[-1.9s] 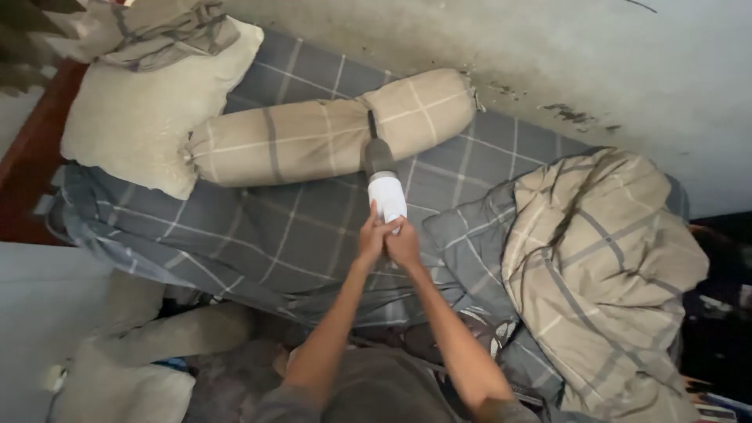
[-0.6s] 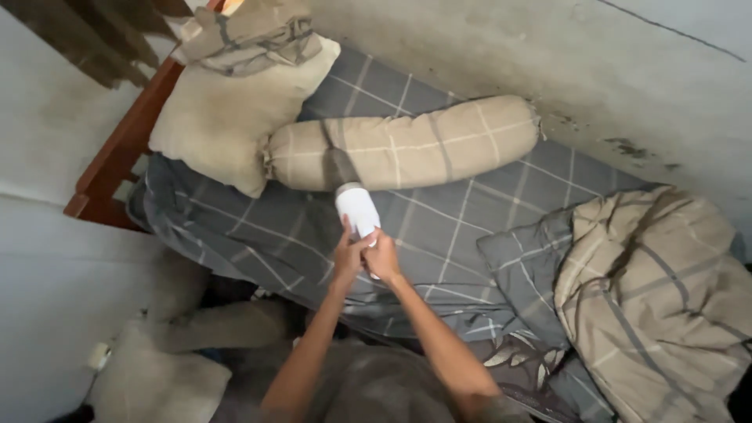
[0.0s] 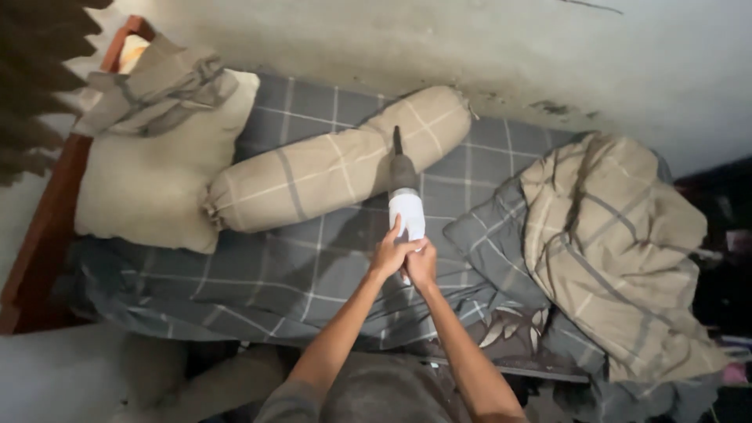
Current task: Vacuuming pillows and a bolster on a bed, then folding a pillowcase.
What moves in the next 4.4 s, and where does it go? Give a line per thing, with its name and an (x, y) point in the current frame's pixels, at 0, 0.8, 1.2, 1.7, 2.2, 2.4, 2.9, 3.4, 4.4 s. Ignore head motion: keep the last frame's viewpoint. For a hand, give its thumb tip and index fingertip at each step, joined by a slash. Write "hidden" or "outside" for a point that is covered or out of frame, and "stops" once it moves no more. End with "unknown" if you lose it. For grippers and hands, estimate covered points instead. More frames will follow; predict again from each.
white handheld vacuum cleaner: (404, 195) (331, 205) (269, 246) (295, 240) (376, 220) (383, 221) (323, 256) (271, 291) (402, 209)
left hand: (420, 243)/(396, 214) (343, 251)/(321, 235) (301, 290)/(273, 279) (333, 282)/(298, 269) (405, 263)/(372, 246) (412, 263)/(379, 248) (355, 300)/(315, 272) (301, 341)/(268, 309) (428, 250)/(387, 226)
right hand: (409, 244)/(406, 242) (336, 258)/(332, 251) (295, 302)/(287, 293) (329, 292)/(319, 279) (399, 275)/(390, 265) (405, 269)/(400, 265) (345, 310)/(343, 309) (292, 347)/(293, 344) (415, 255)/(412, 252)

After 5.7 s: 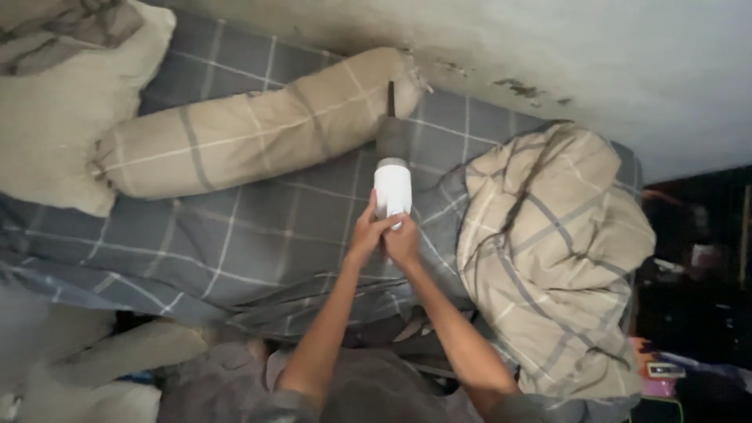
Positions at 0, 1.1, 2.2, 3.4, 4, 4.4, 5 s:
white handheld vacuum cleaner: (392, 166) (322, 180) (404, 138) (300, 158) (202, 204) (98, 244) (208, 204)
left hand: (399, 216)/(374, 192) (339, 225)/(319, 207) (415, 190)/(388, 165) (311, 206)/(295, 189) (219, 248)/(211, 232) (128, 290)/(124, 271) (221, 253)/(213, 230)
right hand: (386, 221)/(390, 219) (336, 237)/(334, 227) (403, 193)/(407, 183) (305, 213)/(303, 203) (217, 254)/(213, 246) (125, 298)/(121, 288) (225, 256)/(225, 244)

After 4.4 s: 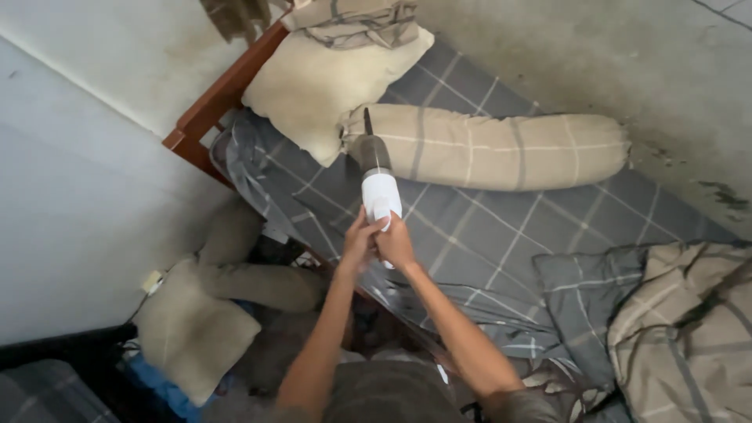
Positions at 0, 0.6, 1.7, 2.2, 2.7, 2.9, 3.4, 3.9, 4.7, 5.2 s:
white handheld vacuum cleaner: (377, 177) (460, 184) (654, 184) (602, 184) (504, 180) (462, 182) (379, 190) (408, 199) (563, 207) (606, 208)
left hand: (385, 220)/(366, 206) (461, 226)/(441, 206) (650, 224)/(632, 220) (599, 220)/(591, 223) (503, 216)/(494, 209) (457, 222)/(452, 210) (379, 235)/(371, 215) (418, 243)/(400, 224) (578, 252)/(552, 234) (625, 255)/(598, 236)
right hand: (377, 226)/(374, 217) (452, 230)/(451, 221) (634, 224)/(634, 220) (586, 225)/(584, 216) (494, 223)/(496, 213) (452, 231)/(453, 217) (371, 244)/(373, 231) (410, 254)/(413, 239) (556, 256)/(556, 253) (602, 259)/(600, 257)

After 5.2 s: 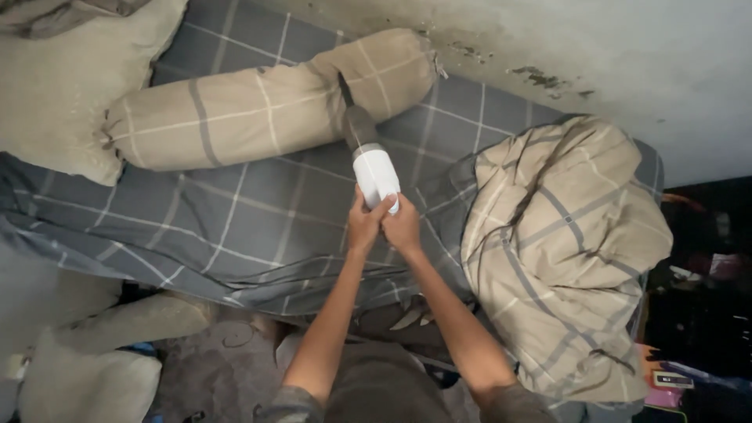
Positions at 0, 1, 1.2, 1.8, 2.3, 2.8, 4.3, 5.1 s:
white handheld vacuum cleaner: (369, 153) (433, 143) (428, 149) (304, 190) (176, 243) (109, 276) (371, 170) (412, 165)
left hand: (391, 197)/(376, 182) (441, 188)/(427, 171) (434, 195)/(421, 177) (317, 239)/(309, 220) (194, 296)/(203, 274) (134, 325)/(148, 300) (374, 213)/(374, 205) (411, 207)/(402, 197)
right hand: (384, 205)/(386, 201) (431, 193)/(434, 190) (421, 201)/(425, 197) (310, 248)/(311, 236) (190, 308)/(194, 293) (125, 342)/(138, 323) (371, 225)/(380, 211) (398, 214)/(406, 208)

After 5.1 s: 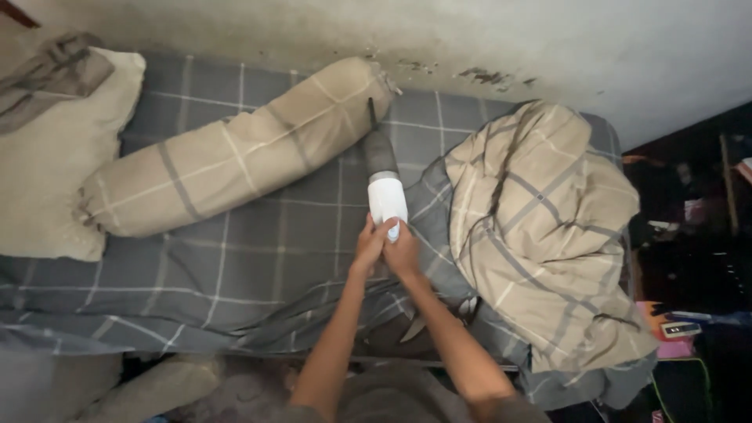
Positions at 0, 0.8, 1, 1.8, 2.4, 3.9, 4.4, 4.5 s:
white handheld vacuum cleaner: (384, 180) (265, 273) (228, 297) (160, 332) (239, 285) (376, 188) (311, 236) (290, 249)
left hand: (393, 220)/(382, 212) (284, 315)/(285, 298) (248, 342)/(250, 324) (187, 376)/(194, 352) (263, 328)/(263, 313) (384, 228)/(363, 222) (325, 280)/(308, 273) (307, 294)/(295, 281)
right hand: (382, 230)/(389, 222) (277, 335)/(278, 320) (243, 361)/(243, 342) (190, 391)/(198, 364) (257, 345)/(266, 325) (377, 236)/(380, 232) (317, 294)/(318, 283) (300, 309)/(302, 297)

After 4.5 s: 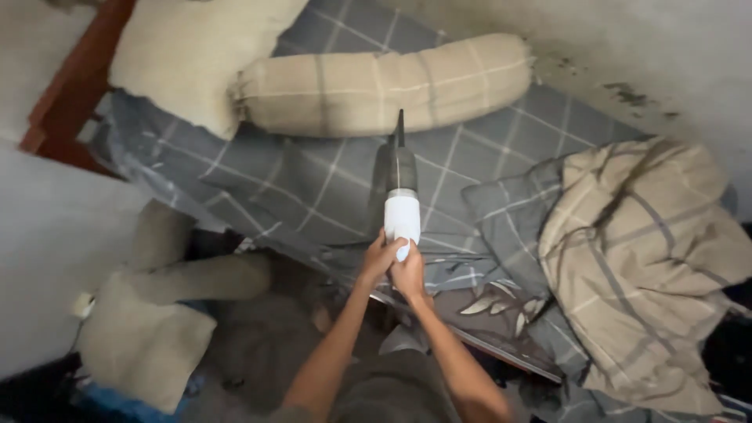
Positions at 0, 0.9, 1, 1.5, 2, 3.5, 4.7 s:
white handheld vacuum cleaner: (402, 196) (253, 243) (255, 245) (310, 227) (355, 214) (409, 194) (373, 199)
left hand: (403, 240)/(390, 227) (270, 290)/(271, 275) (271, 291)/(271, 272) (304, 269)/(310, 252) (358, 254)/(352, 242) (416, 228)/(387, 211) (277, 257)/(272, 239)
right hand: (396, 250)/(399, 241) (270, 303)/(276, 281) (267, 304)/(273, 285) (325, 271)/(322, 278) (364, 259)/(360, 262) (454, 189)/(454, 178) (368, 214)/(366, 210)

